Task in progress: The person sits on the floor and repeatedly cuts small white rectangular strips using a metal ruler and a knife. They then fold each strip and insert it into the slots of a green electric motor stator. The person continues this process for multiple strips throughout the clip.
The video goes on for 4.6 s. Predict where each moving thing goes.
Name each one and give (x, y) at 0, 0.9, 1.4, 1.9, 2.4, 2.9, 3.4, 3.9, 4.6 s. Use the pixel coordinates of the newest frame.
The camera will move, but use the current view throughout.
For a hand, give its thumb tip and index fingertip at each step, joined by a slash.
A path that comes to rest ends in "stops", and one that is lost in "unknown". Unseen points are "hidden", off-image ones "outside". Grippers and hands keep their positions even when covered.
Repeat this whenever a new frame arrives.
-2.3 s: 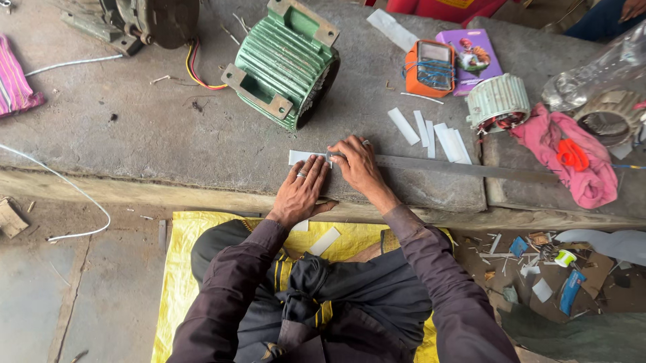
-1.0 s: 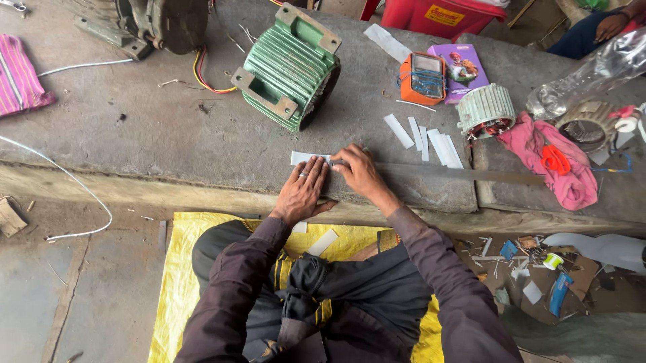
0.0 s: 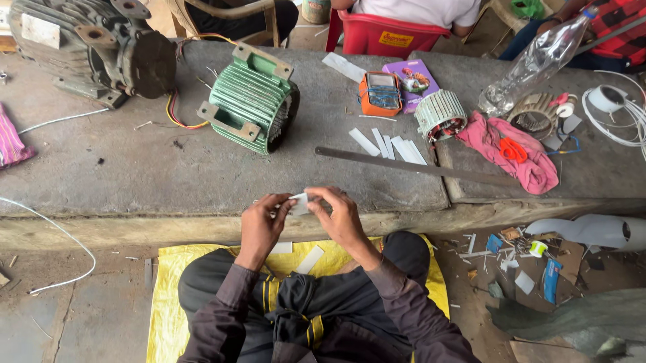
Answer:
long metal ruler: (416, 167) (416, 167) (414, 165) (417, 165) (415, 170) (396, 174) (395, 173) (396, 174) (401, 174)
white rectangular strip: (300, 204) (278, 185) (267, 177) (284, 181) (284, 180) (284, 181) (283, 183) (283, 186) (283, 180)
left hand: (291, 204)/(287, 198) (302, 188)/(296, 186) (302, 175)/(300, 169) (308, 196)/(301, 181) (311, 214)/(303, 181) (310, 216)/(302, 184) (309, 217)/(302, 184) (310, 219)/(302, 187) (314, 211)/(305, 175)
right hand: (309, 206)/(309, 192) (317, 176)/(320, 164) (307, 172)/(309, 156) (325, 167)/(324, 148) (319, 172)/(323, 162) (305, 179)/(300, 172) (303, 184)/(302, 179) (306, 183)/(304, 179) (298, 164)/(297, 158)

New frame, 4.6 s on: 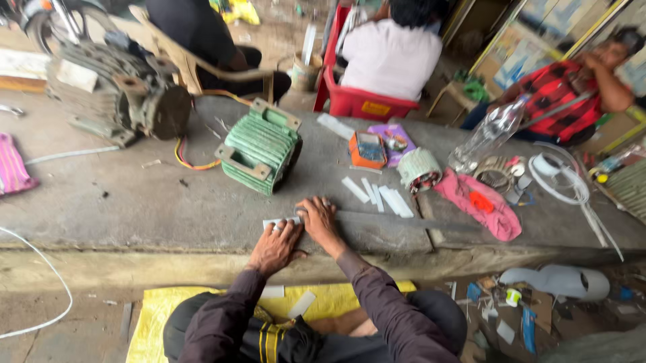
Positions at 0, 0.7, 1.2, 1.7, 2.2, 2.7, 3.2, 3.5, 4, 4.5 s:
left hand: (310, 253)/(303, 218) (309, 254)/(302, 217) (308, 256)/(302, 222) (309, 255)/(302, 221) (308, 258)/(302, 225) (308, 259)/(302, 226) (307, 261)/(298, 230) stops
right hand: (297, 208)/(296, 202) (321, 232)/(323, 227) unknown

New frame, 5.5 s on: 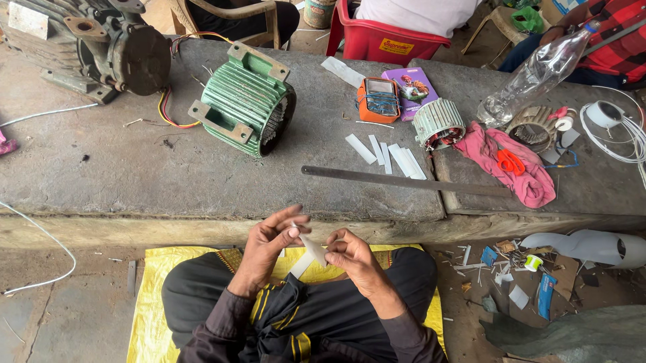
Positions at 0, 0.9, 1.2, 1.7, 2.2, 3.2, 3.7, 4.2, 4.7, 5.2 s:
white rectangular strip: (313, 248) (314, 266) (308, 266) (299, 266) (297, 247) (309, 253) (305, 217) (282, 137) stops
left hand: (295, 232)/(299, 212) (305, 250)/(314, 245) (299, 249)/(312, 244) (290, 250)/(300, 239) (294, 254)/(302, 235) (304, 257)/(308, 245) (294, 226)/(294, 212) (239, 171)/(236, 166) stops
right hand: (329, 256)/(331, 244) (316, 291)/(300, 237) (308, 289)/(295, 237) (299, 282)/(286, 249) (296, 265)/(294, 244) (310, 262)/(313, 245) (305, 223)/(307, 210) (282, 137)/(282, 132) (279, 137)/(281, 134) (278, 141)/(282, 126)

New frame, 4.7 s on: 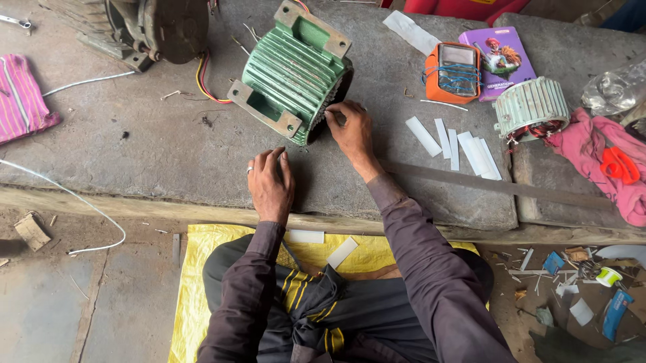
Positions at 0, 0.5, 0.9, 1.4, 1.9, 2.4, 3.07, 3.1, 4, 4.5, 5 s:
left hand: (285, 156)/(281, 150) (286, 156)/(282, 149) (285, 159)/(282, 151) (284, 158)/(281, 155) (286, 157)/(283, 152) (287, 156)/(283, 150) (271, 152)/(271, 144) (264, 148)/(266, 141) (251, 78)/(259, 86) (239, 89)/(245, 86) (208, 80)/(216, 79)
right hand: (328, 114)/(330, 110) (326, 118)/(331, 101) (330, 126)/(333, 116) (332, 123)/(333, 120) (331, 114)/(331, 112) (328, 118)/(332, 110) (330, 120)/(331, 110) (331, 121)/(331, 111) (329, 132)/(325, 119) (328, 131)/(323, 121) (320, 134)/(318, 120)

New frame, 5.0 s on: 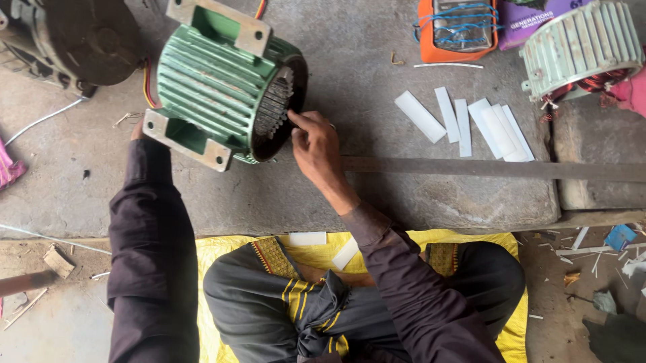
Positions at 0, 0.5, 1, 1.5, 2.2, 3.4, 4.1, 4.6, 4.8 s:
long metal ruler: (490, 167) (490, 167) (490, 167) (490, 167) (490, 167) (490, 167) (506, 167) (487, 180) (483, 180)
white rectangular strip: (308, 239) (308, 239) (308, 239) (308, 239) (316, 261) (338, 268) (299, 177) (308, 186) (310, 187)
left hand: (161, 86)/(174, 81) (173, 80)/(186, 72) (163, 240)/(195, 227) (205, 281)/(216, 273) (226, 331)/(224, 328) (325, 281)/(329, 272) (338, 182)/(335, 172) (358, 220)/(332, 185) (361, 221)/(335, 187)
right hand: (295, 128)/(289, 111) (293, 128)/(288, 112) (364, 250)/(359, 235) (327, 258)/(326, 241) (327, 262)/(325, 251) (347, 266)/(350, 260) (352, 158)/(349, 144) (342, 175)/(336, 166) (341, 176)/(336, 168)

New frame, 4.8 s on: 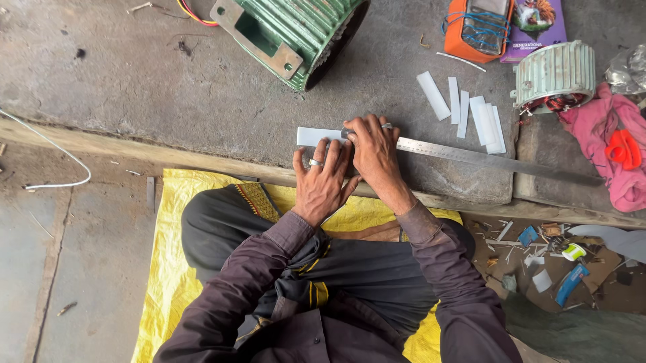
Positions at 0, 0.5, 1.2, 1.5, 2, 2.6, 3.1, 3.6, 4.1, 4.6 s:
long metal ruler: (472, 157) (473, 164) (472, 162) (475, 155) (471, 154) (487, 154) (493, 158) stops
white rectangular strip: (321, 137) (323, 136) (325, 128) (323, 134) (324, 136) (326, 133) (333, 145) (349, 180) (344, 186) (345, 191)
left hand: (360, 178)/(346, 142) (362, 176)/(347, 140) (360, 168)/(343, 130) (355, 176)/(340, 135) (358, 181)/(339, 136) (357, 174)/(339, 131) (316, 151)/(307, 128) (342, 185)/(343, 173) (337, 198)/(337, 182) (335, 197)/(339, 189)
right hand: (350, 134)/(349, 126) (355, 129)/(350, 119) (353, 121)/(354, 112) (352, 131)/(350, 123) (352, 143)/(349, 134) (363, 116)/(362, 107) (355, 156)/(360, 152) (353, 178)/(357, 172) (349, 189)/(355, 175) (348, 190)/(352, 183)

